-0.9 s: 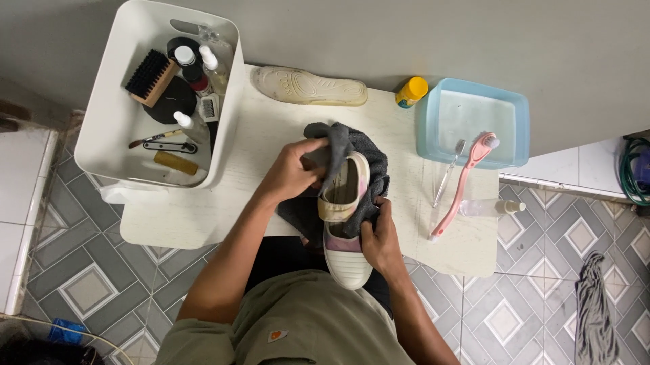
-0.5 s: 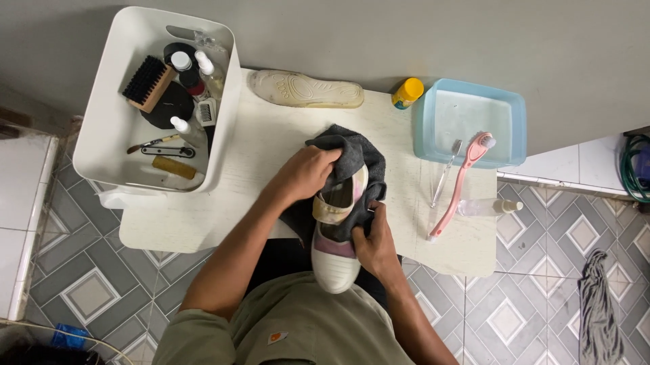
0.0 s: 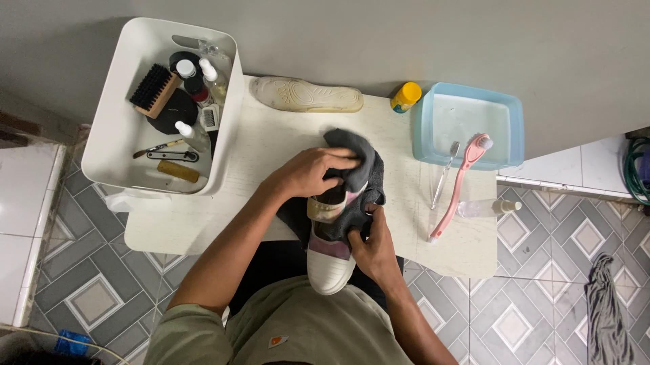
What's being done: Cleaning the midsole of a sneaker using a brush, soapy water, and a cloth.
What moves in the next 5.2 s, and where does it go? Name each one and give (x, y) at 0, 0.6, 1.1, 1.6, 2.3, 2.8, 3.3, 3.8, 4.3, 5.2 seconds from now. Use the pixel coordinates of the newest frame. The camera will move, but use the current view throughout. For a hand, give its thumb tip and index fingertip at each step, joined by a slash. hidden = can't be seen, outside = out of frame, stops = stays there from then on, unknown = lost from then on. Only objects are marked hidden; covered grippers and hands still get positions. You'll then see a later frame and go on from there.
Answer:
pastel tie-dye sneaker with white sole: (333, 225) (330, 221) (325, 219) (312, 219) (316, 214) (408, 315) (391, 321) (334, 218) (396, 261) (352, 209)
dark gray cloth: (353, 180) (345, 183) (326, 177) (322, 167) (332, 183) (318, 190) (319, 188) (296, 163) stops
left hand: (342, 177)/(360, 159) (299, 148)/(308, 135) (322, 181)/(324, 193) (310, 173)/(314, 185) (309, 189)/(305, 208) outside (348, 355)/(341, 350) (325, 188)/(327, 206) (250, 205)/(294, 203) (327, 222)/(328, 227)
right hand: (357, 233)/(362, 213) (350, 229)/(358, 206) (347, 224)/(352, 207) (330, 182)/(323, 168) (383, 204)/(368, 202) (374, 214)/(373, 206) (372, 213)/(376, 203) (343, 254)/(366, 188) (372, 256)/(385, 198) (365, 243)/(380, 187)

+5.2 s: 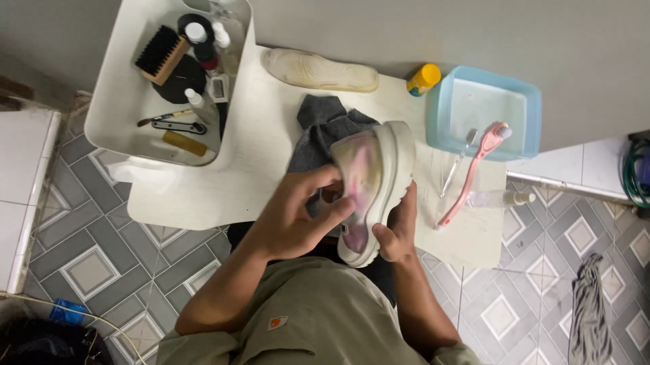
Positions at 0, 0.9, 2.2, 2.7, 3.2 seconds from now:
pastel tie-dye sneaker with white sole: (372, 191) (350, 189) (353, 189) (341, 174) (329, 198)
left hand: (354, 201)/(352, 207) (345, 180)/(361, 166) (344, 183)/(360, 178) (320, 160)/(340, 152) (310, 179)/(318, 187)
right hand: (379, 226)/(398, 170) (341, 223)/(373, 170) (342, 224)/(377, 175) outside/(638, 298) (573, 250)/(607, 248)

